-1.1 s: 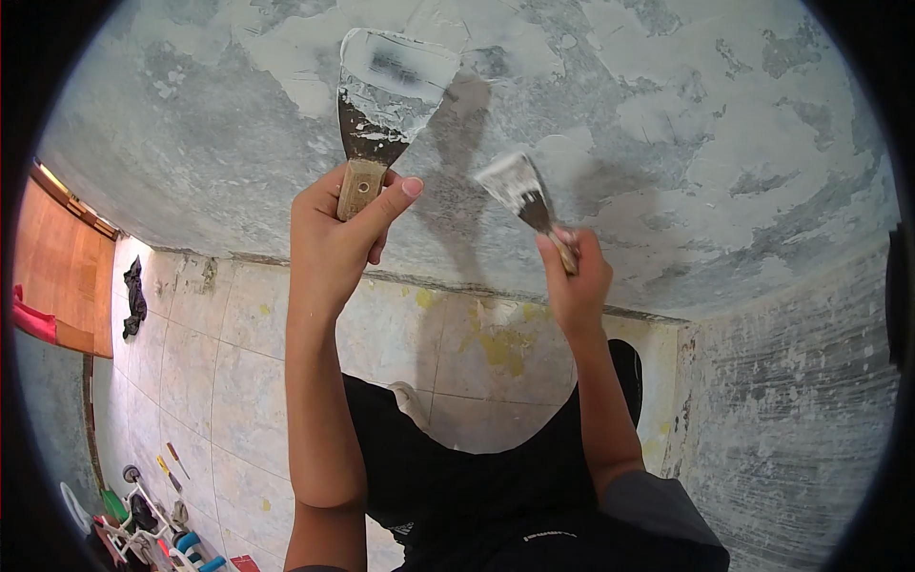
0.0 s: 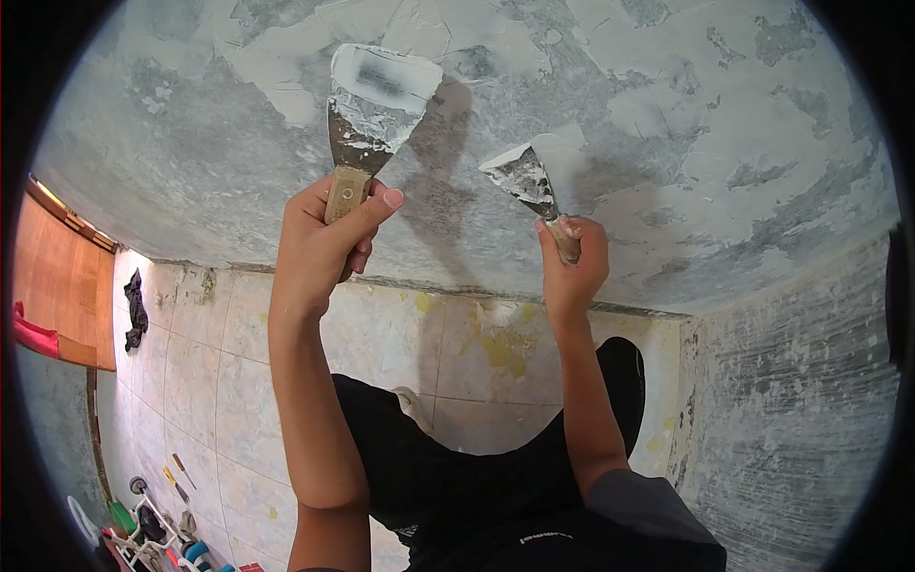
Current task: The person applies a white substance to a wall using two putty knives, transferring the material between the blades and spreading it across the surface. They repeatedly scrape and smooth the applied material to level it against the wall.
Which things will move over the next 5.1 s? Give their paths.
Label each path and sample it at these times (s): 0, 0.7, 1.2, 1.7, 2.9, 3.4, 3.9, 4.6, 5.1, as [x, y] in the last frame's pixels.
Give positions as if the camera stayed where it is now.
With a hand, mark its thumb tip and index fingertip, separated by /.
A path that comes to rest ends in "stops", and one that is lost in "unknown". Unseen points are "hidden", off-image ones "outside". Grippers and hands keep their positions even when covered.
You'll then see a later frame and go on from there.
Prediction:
wide putty knife with wooden handle: [372, 129] [376, 124] [371, 120] [368, 119] [399, 141] [412, 169] [369, 128] [373, 131] [373, 152]
narrow putty knife with wooden handle: [536, 196] [548, 229] [531, 197] [542, 190] [565, 240] [507, 175] [490, 225] [506, 229] [511, 235]
left hand: [398, 193]/[384, 205] [400, 197]/[383, 207] [401, 190]/[385, 205] [399, 188]/[379, 202] [412, 210]/[390, 223] [422, 236]/[399, 243] [393, 197]/[371, 214] [395, 201]/[371, 220] [388, 221]/[365, 236]
right hand: [544, 228]/[564, 228] [561, 263]/[580, 264] [561, 225]/[551, 227] [572, 221]/[582, 218] [575, 273]/[573, 271] [528, 223]/[562, 216] [515, 252]/[516, 253] [522, 256]/[521, 257] [527, 265]/[528, 266]

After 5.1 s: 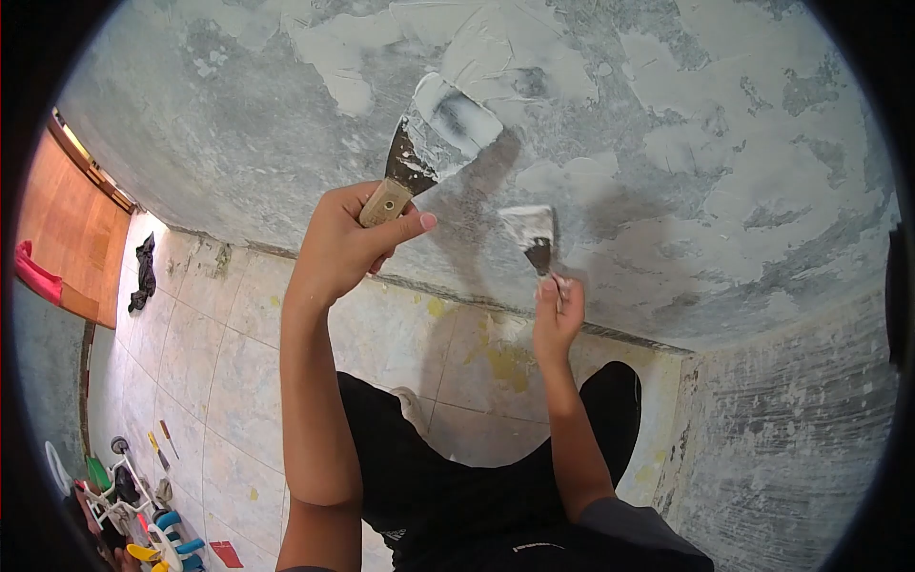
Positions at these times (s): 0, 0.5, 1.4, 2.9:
wide putty knife with wooden handle: [427, 150] [415, 158] [422, 152] [406, 167]
narrow putty knife with wooden handle: [536, 250] [560, 261] [521, 235] [546, 223]
left hand: [433, 217]/[407, 228] [418, 223]/[395, 234] [428, 221]/[402, 231] [409, 243]/[385, 247]
right hand: [548, 281]/[548, 282] [560, 289]/[570, 289] [525, 264]/[542, 262] [554, 258]/[571, 257]

